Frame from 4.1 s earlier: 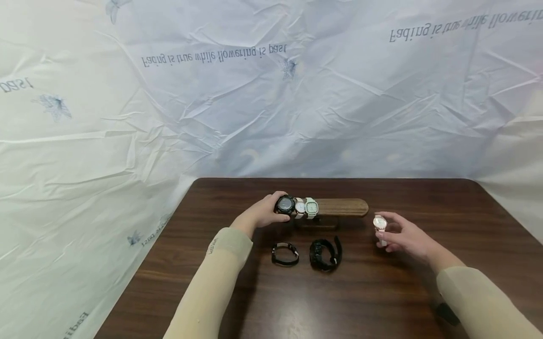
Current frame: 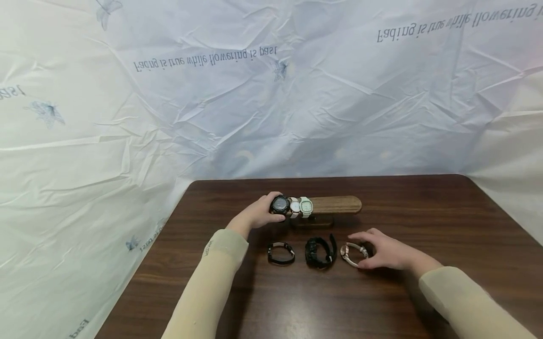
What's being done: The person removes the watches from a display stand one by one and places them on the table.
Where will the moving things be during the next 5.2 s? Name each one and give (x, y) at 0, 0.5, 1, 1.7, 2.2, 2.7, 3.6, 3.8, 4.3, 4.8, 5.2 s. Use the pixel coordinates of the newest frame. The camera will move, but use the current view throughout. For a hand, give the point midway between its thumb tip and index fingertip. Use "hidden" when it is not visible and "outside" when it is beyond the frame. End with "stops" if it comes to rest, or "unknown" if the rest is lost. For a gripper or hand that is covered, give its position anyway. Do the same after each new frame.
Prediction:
chunky black round-faced watch: (279, 204) (279, 204) (279, 204) (279, 204) (279, 204) (278, 205) (275, 205) (274, 205) (266, 206) (257, 212) (258, 215)
left hand: (285, 207) (285, 207) (286, 207) (286, 207) (286, 206) (285, 206) (280, 206) (279, 205) (270, 206) (262, 212) (258, 212)
right hand: (358, 253) (369, 226) (361, 210) (330, 206) stops

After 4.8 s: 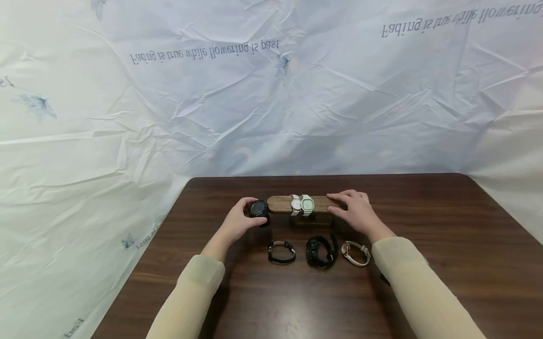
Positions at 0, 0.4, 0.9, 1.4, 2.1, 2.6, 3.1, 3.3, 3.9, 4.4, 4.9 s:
chunky black round-faced watch: (258, 210) (258, 214) (259, 214) (264, 229) (265, 241) (276, 257) (282, 269) (283, 276) (285, 281) stops
left hand: (263, 210) (259, 210) (259, 210) (264, 223) (268, 236) (275, 256) (281, 268) (283, 272) (278, 278) stops

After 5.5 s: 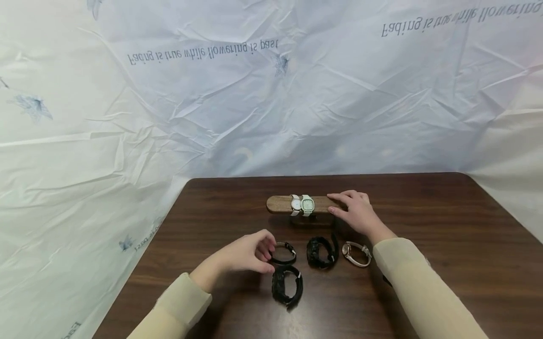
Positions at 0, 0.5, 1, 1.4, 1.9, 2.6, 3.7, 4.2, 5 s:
white-faced watch with pale pink strap: (296, 205) (296, 205) (296, 205) (296, 205) (296, 205) (296, 205) (294, 206) (292, 207) (285, 207)
left hand: (276, 259) (277, 240) (281, 223) (285, 214) (289, 214) (295, 209) (299, 207) (298, 207) (290, 208)

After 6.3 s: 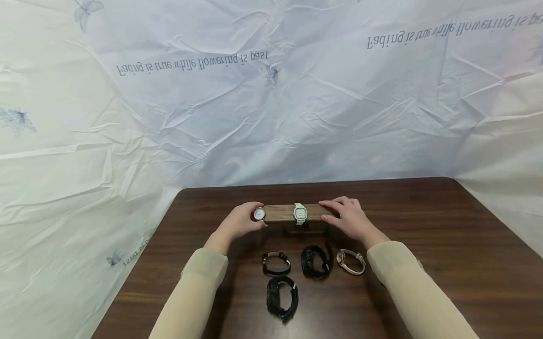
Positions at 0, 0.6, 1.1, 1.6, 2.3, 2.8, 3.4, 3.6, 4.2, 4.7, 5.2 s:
white-faced watch with pale pink strap: (259, 215) (255, 215) (254, 219) (254, 220) (258, 220) (273, 225) (282, 232) (285, 237) (297, 248) (302, 251) (312, 259)
left hand: (265, 216) (262, 218) (260, 221) (259, 223) (262, 221) (277, 226) (284, 232) (288, 236) (295, 248) (300, 251) (306, 260)

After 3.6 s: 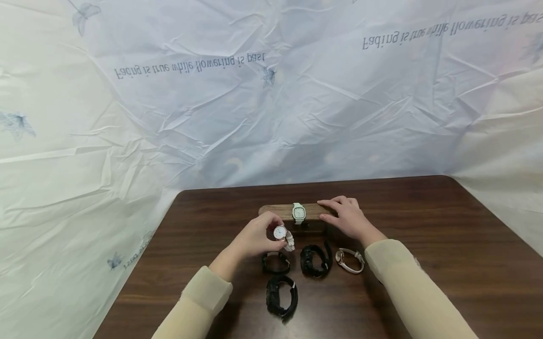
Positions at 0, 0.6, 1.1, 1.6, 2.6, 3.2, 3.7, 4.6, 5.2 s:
white-faced watch with pale pink strap: (283, 236) (296, 247) (301, 251) (310, 258) (318, 283) (318, 292) (322, 295) (323, 297) (323, 299)
left hand: (286, 236) (294, 247) (298, 251) (304, 259) (312, 283) (313, 292) stops

